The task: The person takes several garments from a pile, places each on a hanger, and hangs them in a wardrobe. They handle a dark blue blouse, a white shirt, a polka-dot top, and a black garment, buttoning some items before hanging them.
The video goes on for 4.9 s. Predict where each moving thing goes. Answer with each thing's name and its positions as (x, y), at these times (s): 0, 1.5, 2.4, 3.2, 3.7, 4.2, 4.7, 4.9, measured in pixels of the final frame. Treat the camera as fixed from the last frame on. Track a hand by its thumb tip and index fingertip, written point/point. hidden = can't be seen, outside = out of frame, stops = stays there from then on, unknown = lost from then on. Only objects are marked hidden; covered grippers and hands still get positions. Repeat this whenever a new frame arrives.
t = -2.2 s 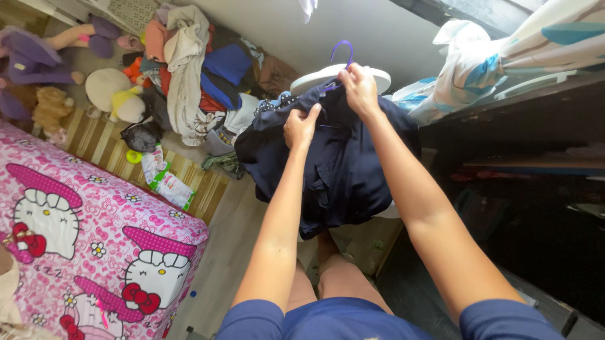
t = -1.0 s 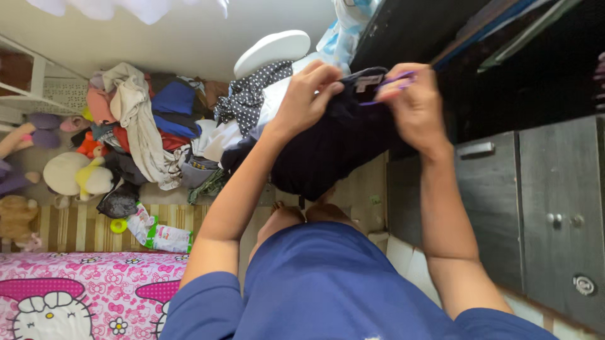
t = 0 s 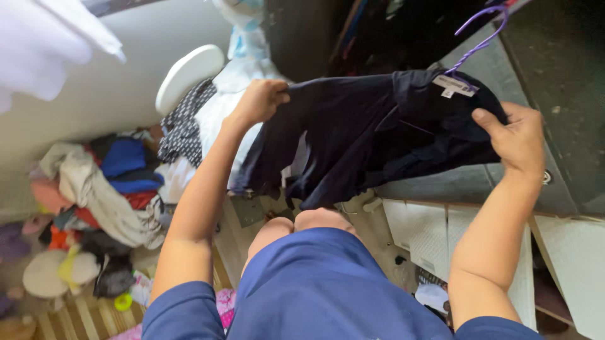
dark navy blouse: (364, 132) (381, 85) (387, 76) outside outside hidden hidden hidden
purple hanger: (456, 66) (398, 21) (426, 14) outside hidden hidden hidden hidden
white short-sleeved top: (230, 118) (230, 118) (230, 118) (230, 118) (230, 118) (230, 118) (298, 29) (285, 43)
left hand: (289, 99)/(291, 90) outside/(417, 9) outside outside outside (320, 37)/(320, 25) (273, 124)/(271, 117) (291, 109)/(287, 103)
right hand: (473, 115)/(476, 108) (410, 70)/(412, 61) (422, 40)/(414, 43) outside outside (347, 79)/(345, 74) (332, 91)/(335, 89) (318, 102)/(320, 99)

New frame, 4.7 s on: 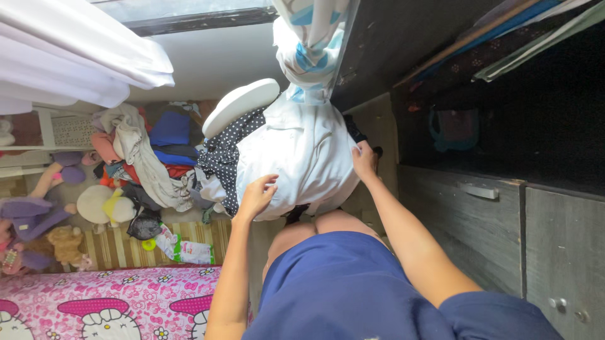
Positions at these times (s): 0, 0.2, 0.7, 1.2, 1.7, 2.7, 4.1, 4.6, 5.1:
white short-sleeved top: (301, 162) (288, 162) (282, 176) (304, 174) (359, 176) (384, 152) (427, 100) (590, 46) (572, 80)
purple hanger: hidden hidden (321, 141) (367, 136) (481, 178) (438, 132) (583, 16) hidden hidden
left hand: (276, 185)/(277, 174) (297, 176)/(296, 164) (278, 177)/(282, 165) (337, 204)/(342, 188) (314, 136)/(323, 115) (427, 216)/(431, 181) (465, 55)/(462, 50) outside (519, 41)/(555, 17)
right hand: (352, 147)/(356, 144) (331, 166)/(335, 162) (301, 198)/(301, 193) (365, 144)/(362, 148) (467, 165)/(465, 169) (432, 132)/(446, 120) (563, 14)/(581, 3) (577, 63)/outside (463, 132)/(479, 119)

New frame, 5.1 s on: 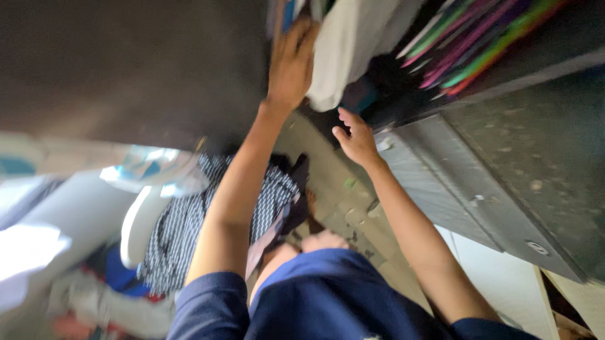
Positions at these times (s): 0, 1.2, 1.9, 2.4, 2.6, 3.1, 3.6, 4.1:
black polka-dot top: (208, 222) (209, 222) (206, 243) (196, 260) (197, 261) (302, 257) (341, 226) (341, 178)
pink hanger: hidden (273, 156) (228, 191) (183, 238) (200, 217) (413, 208) (444, 171) (367, 110)
left hand: (306, 55)/(312, 28) (229, 208)/(230, 205) (171, 274)/(175, 263) (169, 295)/(157, 283) (180, 312)/(156, 293) (252, 276)/(244, 238) (284, 158)/(285, 146) (284, 142)/(285, 114)
right hand: (335, 130)/(340, 111) (285, 175)/(281, 170) (227, 187)/(224, 182) (181, 244)/(180, 242) (196, 217)/(196, 217) (428, 215)/(420, 210) (419, 167)/(419, 165) (361, 112)/(359, 111)

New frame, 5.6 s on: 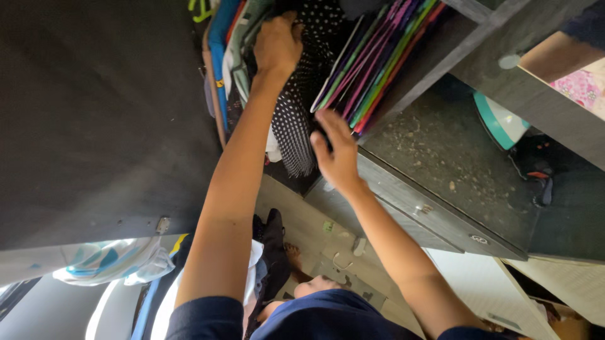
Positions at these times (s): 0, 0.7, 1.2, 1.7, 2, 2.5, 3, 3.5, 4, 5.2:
black polka-dot top: (298, 104) (302, 125) stops
white wire hanger: hidden (315, 37) (303, 49) (298, 59) (305, 50) (309, 42) (302, 96) (215, 254) (308, 235) (265, 268)
white collared button-up shirt: (213, 279) (213, 279) (213, 279) (213, 279) (213, 279) (213, 279) (213, 279) (213, 279) (213, 279) (218, 314)
left hand: (297, 28)/(295, 17) (309, 51)/(310, 50) (295, 77)/(297, 67) (287, 94)/(291, 81) (293, 92)/(284, 73) (287, 89)/(286, 79) (247, 124)/(252, 121) (184, 321)/(184, 312) (232, 255)/(224, 244) (188, 298)/(181, 297)
right hand: (316, 130)/(321, 108) (318, 213)/(315, 200) (322, 147)/(321, 132) (304, 61)/(307, 55) (310, 59)/(304, 53) (362, 31)/(356, 24) (349, 72)/(370, 47) (238, 231)/(237, 191) (299, 223)/(299, 225) (263, 260)/(258, 259)

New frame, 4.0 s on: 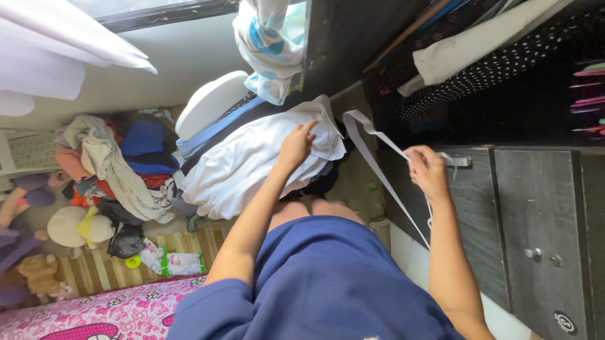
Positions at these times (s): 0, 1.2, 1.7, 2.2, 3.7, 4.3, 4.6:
white wire hanger: (406, 170) (366, 155) (329, 131) (335, 158) (346, 190) (310, 161) (299, 147)
white collared button-up shirt: (260, 161) (262, 176) (244, 189) (250, 173) (253, 203) (232, 198) (215, 176)
left hand: (316, 135)/(317, 120) (261, 136)/(256, 131) (260, 131)/(242, 113) (229, 128)/(228, 126) (328, 206)/(330, 188) (291, 208)/(293, 199) (306, 201)/(289, 181)
right hand: (409, 153)/(405, 156) (367, 154)/(361, 151) (327, 143)/(323, 140) (330, 171)/(327, 167) (323, 173)/(320, 171) (296, 164)/(293, 164) (283, 139)/(294, 159)

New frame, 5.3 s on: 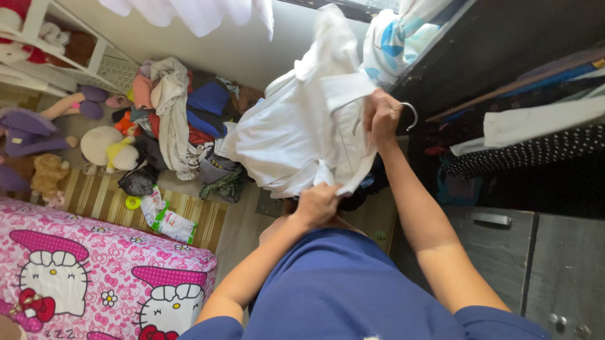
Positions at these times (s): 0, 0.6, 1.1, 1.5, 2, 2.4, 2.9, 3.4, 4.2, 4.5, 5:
white wire hanger: (369, 118) (451, 138) (562, 164) (522, 177) (353, 50) (300, 40) (274, 45) stops
white collared button-up shirt: (302, 127) (440, 141) (419, 158) (402, 177) (321, 147) (296, 126) (296, 126) (293, 127) (294, 122) stops
left hand: (336, 193)/(338, 187) (356, 114)/(338, 55) (339, 109)/(342, 106) (305, 207)/(308, 200) (182, 178)/(181, 177) (204, 167)/(202, 157) (296, 167)/(297, 163) (310, 162)/(307, 162) (314, 162)/(313, 164) stops
right hand: (383, 90)/(379, 111) (599, 116)/(580, 129) (504, 160)/(510, 156) (511, 182)/(516, 177) (354, 32)/(369, 29) (285, 13)/(287, 18) (307, 157)/(314, 151) (328, 159)/(329, 160) (321, 157)/(322, 155) (319, 160)/(319, 158) (316, 162)/(313, 160)

